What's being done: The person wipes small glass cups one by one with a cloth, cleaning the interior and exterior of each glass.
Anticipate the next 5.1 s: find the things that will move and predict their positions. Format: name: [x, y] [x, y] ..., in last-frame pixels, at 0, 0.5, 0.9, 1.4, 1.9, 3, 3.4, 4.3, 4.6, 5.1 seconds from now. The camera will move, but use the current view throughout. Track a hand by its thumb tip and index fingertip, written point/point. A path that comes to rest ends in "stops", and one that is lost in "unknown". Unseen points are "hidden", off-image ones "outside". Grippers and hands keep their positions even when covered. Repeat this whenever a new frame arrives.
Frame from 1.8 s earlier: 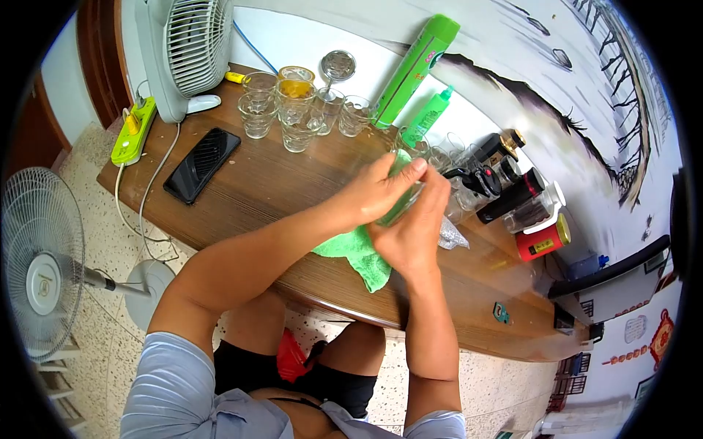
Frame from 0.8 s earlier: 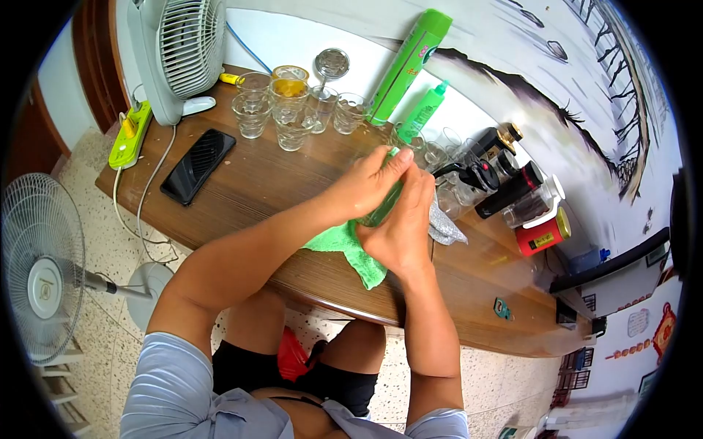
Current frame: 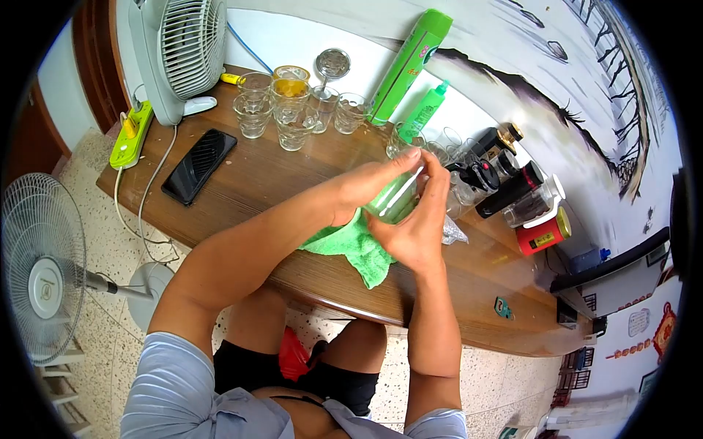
green cleaning cloth: [356, 241] [361, 239] [366, 234] [392, 226] [385, 251] [427, 167] [415, 163] [423, 165] [407, 222] [394, 198]
tall clear glass: [398, 190] [400, 182] [386, 173] [369, 161] [370, 183] [358, 180] [353, 177] [379, 178] [388, 179] hidden
left hand: [414, 148]/[426, 176] [422, 172]/[414, 161] [410, 164]/[390, 145] [383, 126]/[379, 137] [387, 139]/[401, 155] [380, 122]/[391, 145] [369, 118]/[383, 144] [367, 109]/[384, 143] [405, 128]/[412, 149] [399, 133]/[407, 157]
right hand: [378, 207]/[424, 150] [367, 207]/[427, 147] [370, 214]/[388, 166] [415, 180]/[420, 158] [378, 192]/[397, 158] [361, 206]/[390, 158] [348, 216]/[388, 159] [345, 224]/[393, 164] [382, 204]/[420, 154] [357, 212]/[406, 155]

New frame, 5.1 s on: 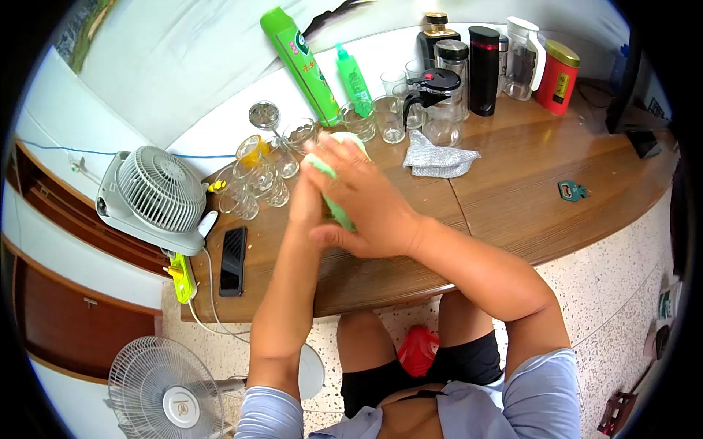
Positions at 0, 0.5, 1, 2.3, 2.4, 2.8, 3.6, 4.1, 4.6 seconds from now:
green cleaning cloth: [333, 198] [321, 170] [325, 220] [339, 239] [323, 231] [323, 228] [330, 232] [314, 233] [342, 244]
tall clear glass: hidden hidden hidden [316, 178] [306, 172] [312, 172] [322, 172] [310, 170] [326, 168]
left hand: [302, 142]/[342, 144] [278, 141]/[326, 147] [293, 145]/[323, 139] [288, 143]/[330, 130] [276, 144]/[316, 138] [293, 145]/[333, 130] [295, 145]/[342, 135] [272, 148]/[320, 144] [297, 148]/[341, 135]
right hand: [315, 231]/[308, 160] [306, 254]/[291, 179] [306, 239]/[302, 159] [309, 224]/[320, 134] [303, 243]/[308, 148] [306, 240]/[298, 155] [304, 231]/[308, 139] [303, 256]/[293, 165] [309, 219]/[327, 124]

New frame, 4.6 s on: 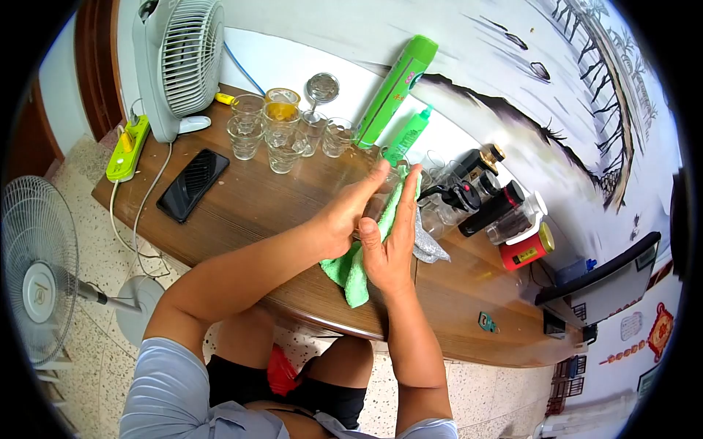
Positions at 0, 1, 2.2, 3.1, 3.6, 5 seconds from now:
green cleaning cloth: [358, 261] [350, 263] [334, 272] [333, 277] [359, 244] [349, 194]
tall clear glass: [384, 195] [381, 193] [335, 142] [347, 143] [336, 138] [336, 138]
honeycomb-patterned glass cup: [390, 165] [390, 165] [390, 165] [390, 165] [391, 169] [356, 173]
left hand: [379, 161]/[402, 178] [397, 185]/[393, 180] [338, 162]/[339, 128] [353, 162]/[376, 145] [387, 174]/[382, 163] [340, 144]/[347, 153]
right hand: [353, 224]/[417, 170] [393, 201]/[410, 180] [326, 231]/[328, 213] [335, 233]/[332, 217] [392, 201]/[383, 200] [335, 211]/[365, 174]

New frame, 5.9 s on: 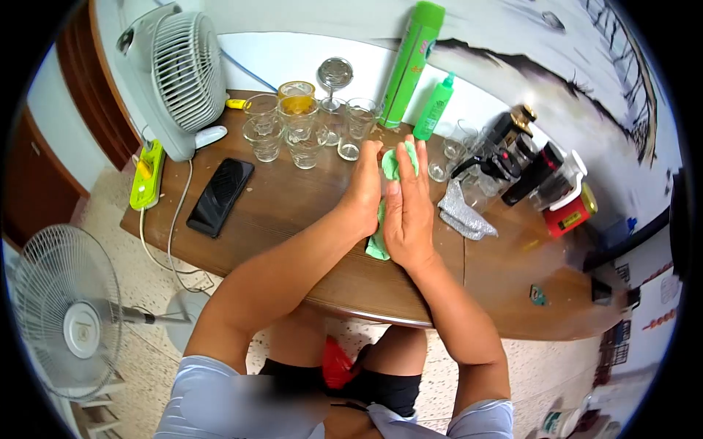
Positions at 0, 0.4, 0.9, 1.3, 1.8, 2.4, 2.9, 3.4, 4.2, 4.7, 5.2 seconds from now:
green cleaning cloth: [383, 209] [405, 226] [430, 175] [414, 236] [418, 251] [426, 169] [406, 238] [423, 257] [414, 239] [407, 168] [398, 238]
honeycomb-patterned glass cup: [383, 165] [396, 181] [378, 174] [390, 185] [377, 184] [369, 167] [387, 183] [388, 183] [390, 182] [359, 161] [392, 182]
left hand: [376, 141]/[403, 146] [394, 151]/[410, 158] [386, 149]/[411, 155] [393, 157]/[418, 168] [388, 147]/[414, 155] [375, 140]/[401, 140] [384, 145]/[411, 152] [412, 146]/[438, 161] [407, 152]/[419, 166] [371, 136]/[401, 142] [390, 148]/[415, 159]
right hand: [390, 183]/[402, 144] [439, 170]/[435, 145] [418, 183]/[436, 149] [449, 168]/[437, 149] [425, 189]/[435, 145] [408, 191]/[428, 150] [445, 167]/[427, 161] [436, 178]/[439, 158] [448, 171]/[443, 142] [375, 197]/[418, 154] [444, 164]/[418, 154]

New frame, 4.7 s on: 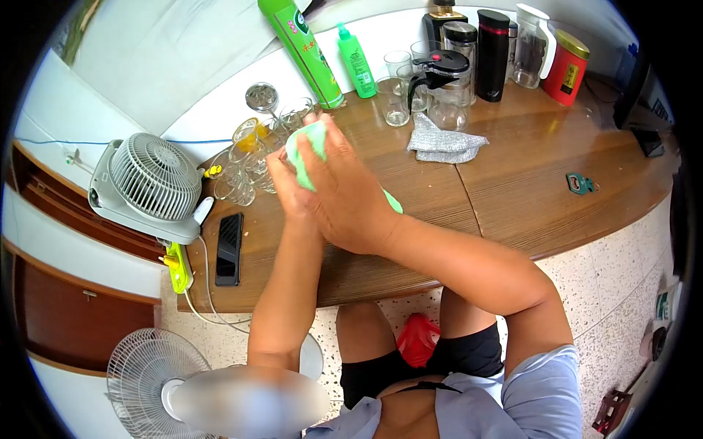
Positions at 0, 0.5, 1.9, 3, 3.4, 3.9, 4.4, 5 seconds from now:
green cleaning cloth: [308, 151] [360, 211] [348, 223] [360, 216] [351, 246] [362, 214] [357, 243] [355, 229]
honeycomb-patterned glass cup: [288, 167] [326, 165] [310, 164] [325, 157] [301, 156] [326, 161] [310, 156] [309, 159]
left hand: [278, 143]/[308, 127] [294, 142]/[330, 131] [284, 146]/[313, 137] [303, 135]/[339, 128] [271, 142]/[309, 128] [297, 135]/[330, 127] [299, 135]/[342, 130] [280, 138]/[321, 130]
right hand: [299, 194]/[307, 133] [351, 118]/[336, 123] [325, 147]/[333, 105] [338, 123]/[334, 113] [309, 172]/[328, 123] [349, 116]/[332, 116] [314, 163]/[330, 107] [331, 144]/[322, 144]

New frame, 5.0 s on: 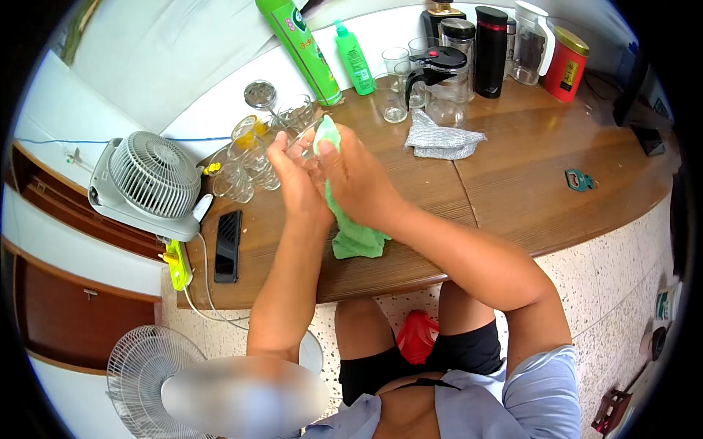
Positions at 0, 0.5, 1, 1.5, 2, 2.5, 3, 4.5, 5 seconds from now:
green cleaning cloth: [351, 225] [364, 219] [377, 180] [384, 175] [319, 180] [373, 173] [292, 148] [358, 195] [344, 204]
honeycomb-patterned glass cup: [306, 156] [318, 155] [326, 165] [324, 166] [301, 150] [317, 153] [317, 149] [335, 157] [333, 153]
left hand: [277, 134]/[318, 126] [281, 134]/[318, 128] [290, 124]/[342, 132] [285, 127]/[340, 131] [266, 138]/[300, 131] [280, 134]/[301, 135] [292, 142]/[315, 130] [297, 139]/[323, 129] [292, 138]/[318, 136]
right hand: [327, 140]/[319, 141] [337, 124]/[353, 136] [357, 102]/[352, 110] [359, 97]/[350, 109] [308, 178]/[285, 160] [365, 96]/[372, 111] [298, 184]/[286, 149] [333, 116]/[345, 127] [313, 159]/[334, 159]

